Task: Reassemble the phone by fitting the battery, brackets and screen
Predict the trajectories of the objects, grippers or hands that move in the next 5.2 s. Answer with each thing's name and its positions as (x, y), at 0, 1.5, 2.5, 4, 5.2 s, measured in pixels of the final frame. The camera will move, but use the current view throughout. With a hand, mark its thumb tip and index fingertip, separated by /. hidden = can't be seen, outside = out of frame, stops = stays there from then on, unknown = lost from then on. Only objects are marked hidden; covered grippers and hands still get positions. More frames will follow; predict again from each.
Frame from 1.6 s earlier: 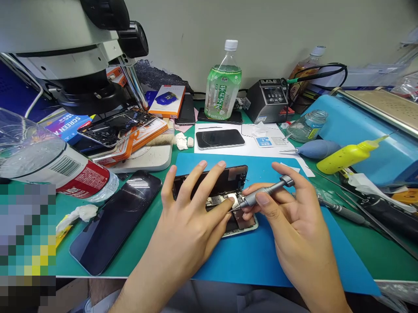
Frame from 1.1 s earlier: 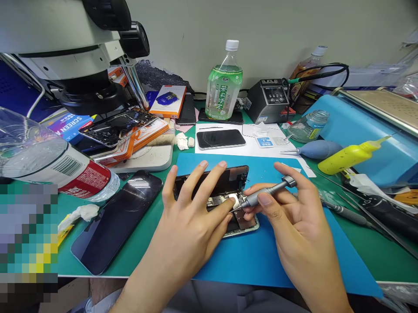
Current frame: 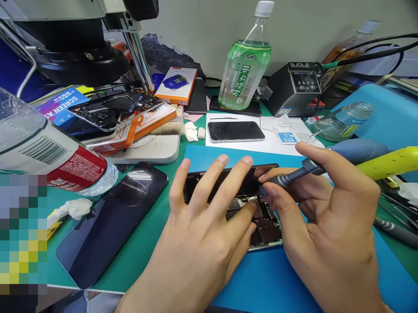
gray precision screwdriver: (292, 177) (281, 178) (288, 179) (340, 194) (366, 195)
left hand: (254, 222)/(258, 204) (252, 222)/(254, 205) (256, 224)/(260, 206) (259, 228)/(270, 215) (262, 230)/(273, 216)
right hand: (267, 188)/(295, 144) (280, 187)/(291, 140) (287, 182)/(295, 142) (358, 189)/(366, 144) (406, 183)/(365, 146)

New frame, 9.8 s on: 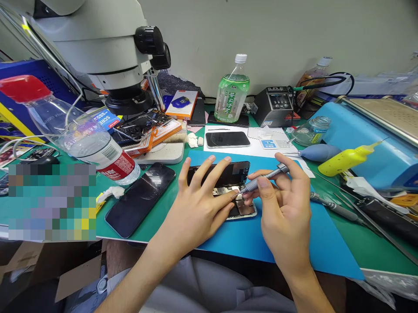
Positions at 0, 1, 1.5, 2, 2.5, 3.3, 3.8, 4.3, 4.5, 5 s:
gray precision screwdriver: (265, 179) (258, 177) (252, 178) (255, 180) (262, 181) (260, 184) (258, 183) (254, 178) (256, 177) (270, 174)
right hand: (260, 176)/(273, 155) (249, 181)/(263, 154) (256, 179)/(253, 155) (258, 178)/(257, 156) (262, 179)/(262, 157) (258, 181)/(254, 157) (257, 178)/(255, 158) (260, 185)/(258, 154) (259, 186)/(262, 155) (256, 180)/(286, 147)

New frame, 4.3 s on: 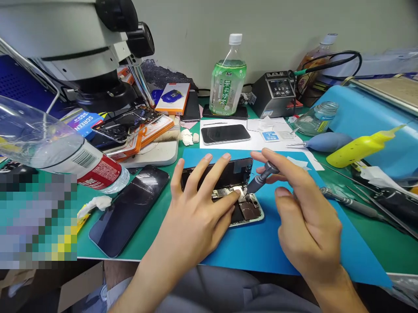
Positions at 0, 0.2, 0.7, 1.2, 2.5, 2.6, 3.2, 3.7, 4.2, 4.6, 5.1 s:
gray precision screwdriver: (260, 178) (262, 176) (279, 172) (277, 174) (256, 183) (257, 183) (251, 183) (257, 183) (319, 180) (318, 166) (312, 176)
left hand: (232, 205)/(240, 194) (232, 204)/(239, 193) (230, 205)/(235, 194) (233, 204)/(234, 194) (217, 202)/(231, 194) (218, 202)/(232, 194) (218, 202)/(233, 192) (219, 203)/(237, 191) (231, 206)/(243, 196) (241, 207)/(247, 197) (242, 207)/(245, 196)
right hand: (267, 186)/(264, 149) (266, 187)/(269, 150) (262, 179)/(299, 138) (270, 176)/(292, 141) (244, 189)/(254, 147) (245, 189)/(257, 147) (255, 184)/(248, 157) (258, 185)/(261, 160) (294, 179)/(334, 145) (315, 161)/(322, 141) (328, 159)/(324, 141)

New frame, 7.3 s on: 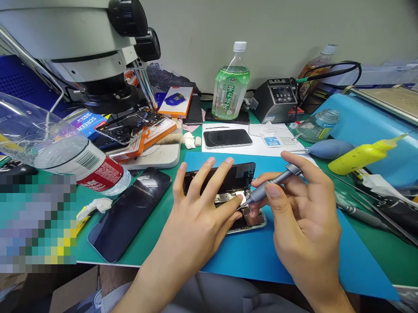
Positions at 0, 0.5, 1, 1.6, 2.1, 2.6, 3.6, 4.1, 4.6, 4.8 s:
gray precision screwdriver: (272, 183) (271, 185) (275, 184) (265, 170) (260, 170) (253, 173) (255, 172) stops
right hand: (268, 184)/(283, 155) (266, 184)/(280, 155) (271, 185)/(289, 152) (254, 177)/(269, 143) (251, 176)/(262, 143) (256, 174)/(252, 148) (257, 175)/(251, 149) (250, 172)/(253, 147) (256, 171)/(251, 151) (258, 170)/(252, 148)

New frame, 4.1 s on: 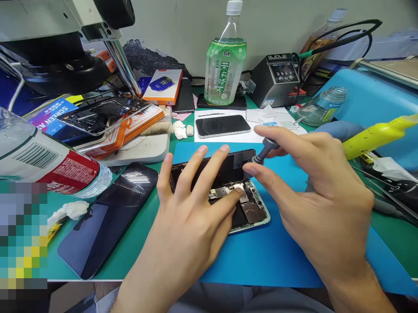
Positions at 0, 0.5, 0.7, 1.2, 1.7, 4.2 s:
right hand: (251, 160)/(256, 128) (259, 159)/(253, 133) (261, 157)/(255, 128) (258, 158)/(254, 131) (257, 157)/(255, 131) unknown

